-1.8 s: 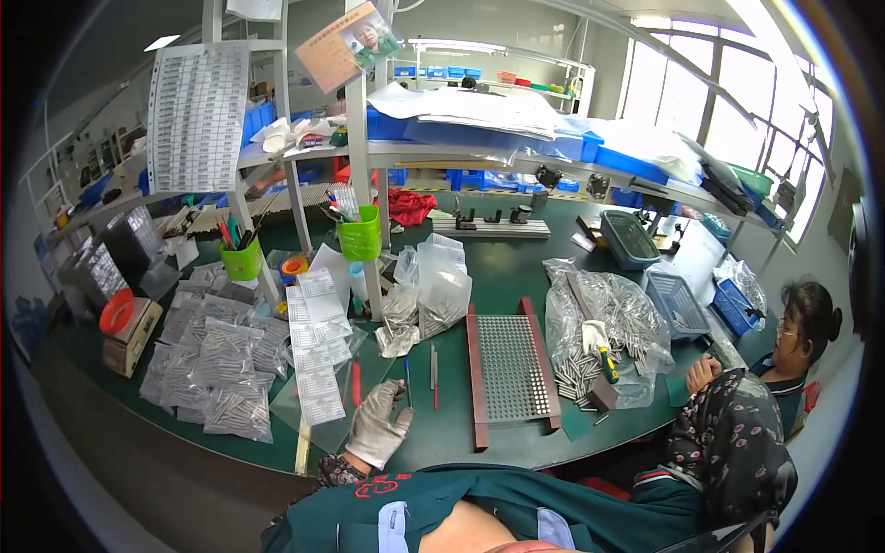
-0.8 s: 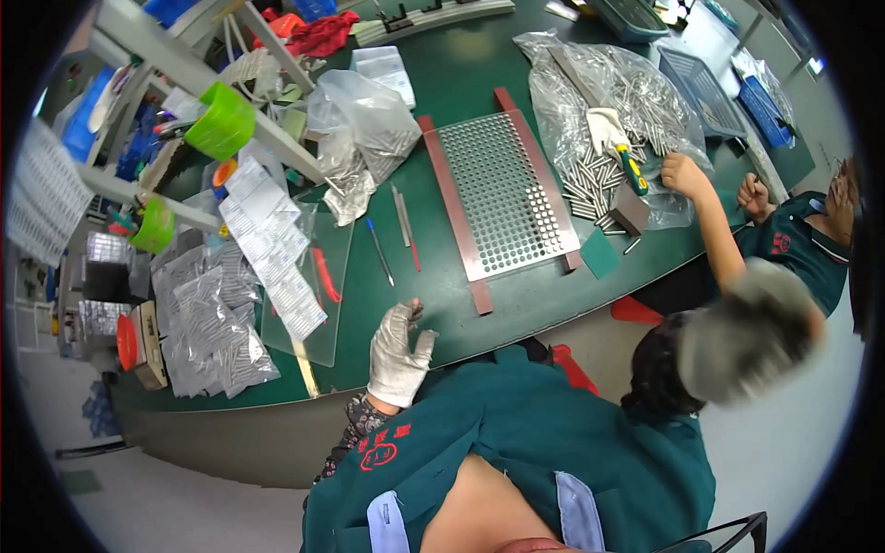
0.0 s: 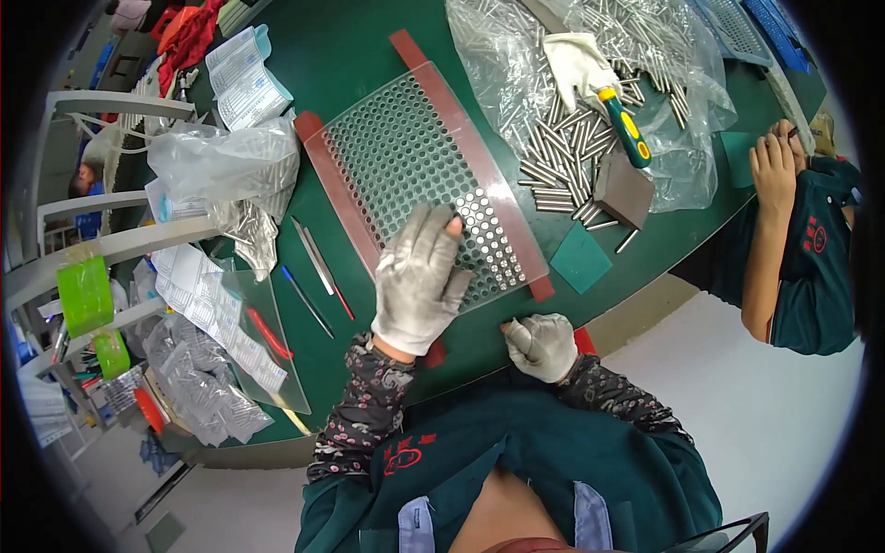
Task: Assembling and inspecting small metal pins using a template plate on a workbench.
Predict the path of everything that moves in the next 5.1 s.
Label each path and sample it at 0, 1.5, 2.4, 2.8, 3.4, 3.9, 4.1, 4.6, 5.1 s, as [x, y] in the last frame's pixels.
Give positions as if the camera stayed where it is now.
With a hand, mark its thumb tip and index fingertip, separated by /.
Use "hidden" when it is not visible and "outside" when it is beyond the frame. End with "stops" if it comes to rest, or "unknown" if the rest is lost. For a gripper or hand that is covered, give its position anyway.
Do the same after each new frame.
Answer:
brown sanding block: [624, 191] [620, 187] [545, 202] [534, 182] [532, 193] [549, 224] [596, 229] [607, 255] [605, 274]
left hand: [465, 267]/[456, 219] [454, 190]/[455, 143] [457, 192]/[461, 147] [450, 189]/[459, 148] [448, 188]/[458, 147] unknown
right hand: [514, 340]/[511, 329] [615, 210]/[628, 168] [526, 222]/[536, 182] [525, 202]/[534, 161] [507, 224]/[505, 183] [538, 241]/[554, 202] [545, 247]/[562, 211] [556, 265]/[572, 233] [558, 275]/[573, 249]

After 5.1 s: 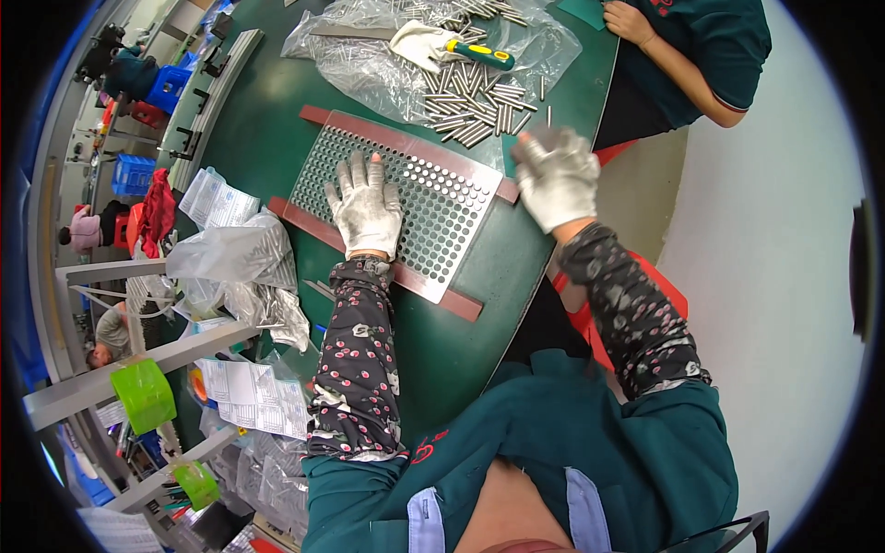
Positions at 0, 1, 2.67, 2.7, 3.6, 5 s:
brown sanding block: [542, 148] [548, 154] [526, 132] [524, 129] [517, 139] [517, 139]
left hand: [389, 189]/[374, 157] [392, 187]/[376, 157] [390, 205]/[373, 171] [390, 205]/[372, 172] [383, 216]/[367, 182] [384, 210]/[366, 176]
right hand: [512, 178]/[506, 152] [524, 198]/[514, 166] [533, 162]/[514, 119] [534, 164]/[513, 122] [502, 240]/[462, 221] [467, 149]/[448, 114]

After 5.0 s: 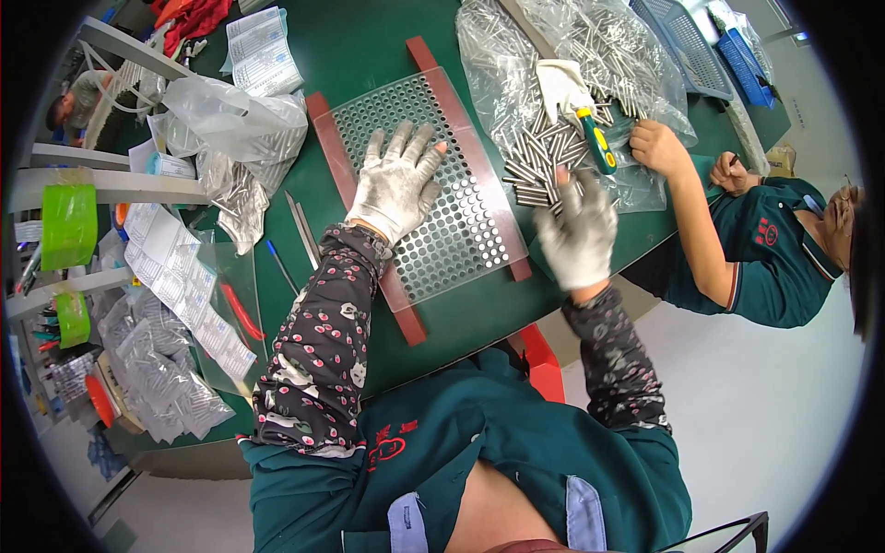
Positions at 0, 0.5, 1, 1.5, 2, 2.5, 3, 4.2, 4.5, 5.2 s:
cloth-wrapped metal file with yellow-green handle: [557, 77] [559, 77] [604, 86] [605, 160] [534, 304] [518, 301] [518, 318] [527, 312] [527, 306] [518, 301]
right hand: [546, 208]/[562, 171] [585, 130]/[590, 97] [611, 161]/[639, 118] [574, 237]/[605, 173] [541, 355]/[550, 309] [523, 350]/[526, 302] [520, 356]/[523, 314] [530, 347]/[529, 304] [531, 352]/[527, 308] [524, 344]/[523, 300]

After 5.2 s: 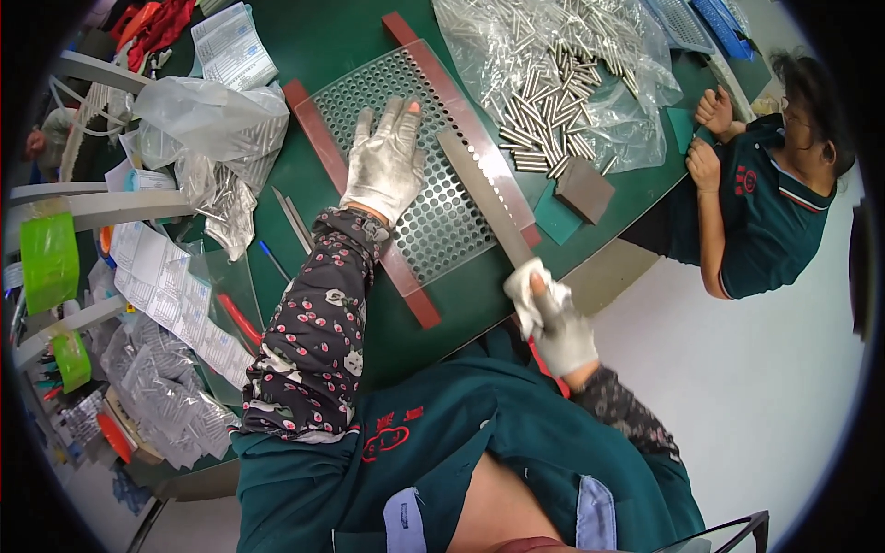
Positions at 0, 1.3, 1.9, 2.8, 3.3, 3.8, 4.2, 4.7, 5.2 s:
cloth-wrapped metal file with yellow-green handle: [527, 270] [535, 244] [526, 274] [529, 280] [582, 283] [595, 234] [582, 124] [535, 83] [548, 96]
left hand: [416, 151]/[414, 105] [413, 153]/[414, 107] [414, 154]/[416, 107] [413, 153]/[417, 106] [405, 157]/[413, 107] [393, 160]/[410, 105] [387, 165]/[405, 109] [390, 164]/[405, 107] [397, 159]/[405, 110]
right hand: [538, 313]/[533, 266] [548, 305]/[543, 253] [542, 322]/[534, 277] [536, 327]/[534, 281] [578, 336]/[590, 290] [595, 290]/[607, 239] [599, 179]/[599, 127] [560, 119]/[549, 82] [586, 192]/[602, 146]

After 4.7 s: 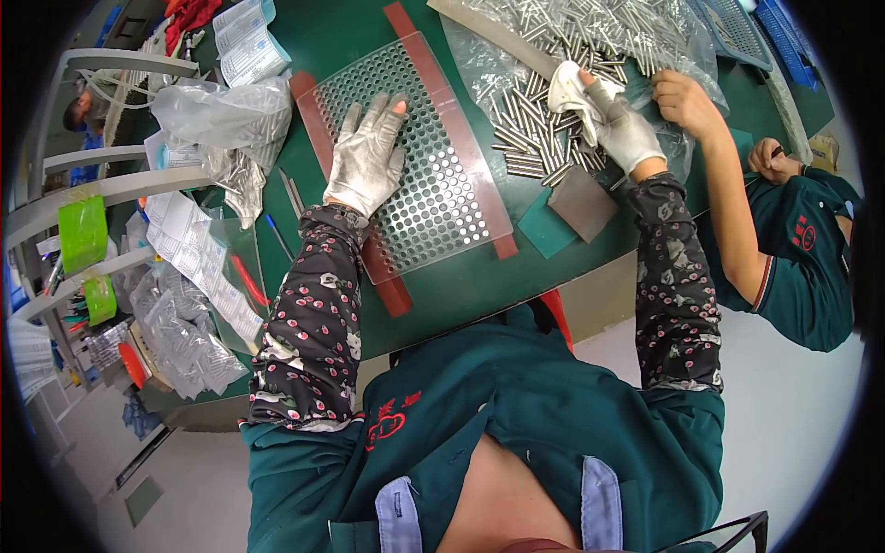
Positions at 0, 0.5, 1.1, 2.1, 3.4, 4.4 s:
brown sanding block: [582, 205] [582, 205] [494, 242] [483, 227] [467, 182] [542, 177]
cloth-wrapped metal file with yellow-green handle: [561, 76] [567, 93] stops
left hand: [395, 150]/[408, 98] [403, 145]/[410, 98] [413, 136]/[419, 94] [412, 134]/[419, 94] [404, 135]/[414, 93] [395, 146]/[410, 100]
right hand: [589, 117]/[581, 75] [598, 206]/[624, 160] [499, 253]/[524, 212] [484, 238]/[504, 204] [466, 194]/[480, 161] [503, 203]/[520, 163]

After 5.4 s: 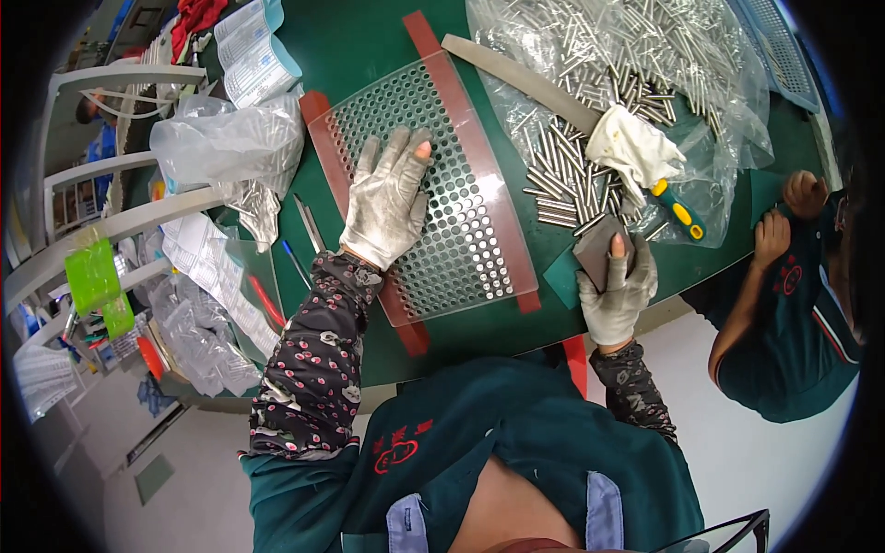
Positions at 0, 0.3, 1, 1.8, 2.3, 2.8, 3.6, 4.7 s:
right hand: [582, 271]/[621, 234] [579, 280]/[618, 233] [528, 321]/[519, 298] [551, 339]/[559, 340] [523, 322]/[532, 320] [505, 314]/[516, 310] [500, 306]/[511, 302] [617, 346]/[617, 344]

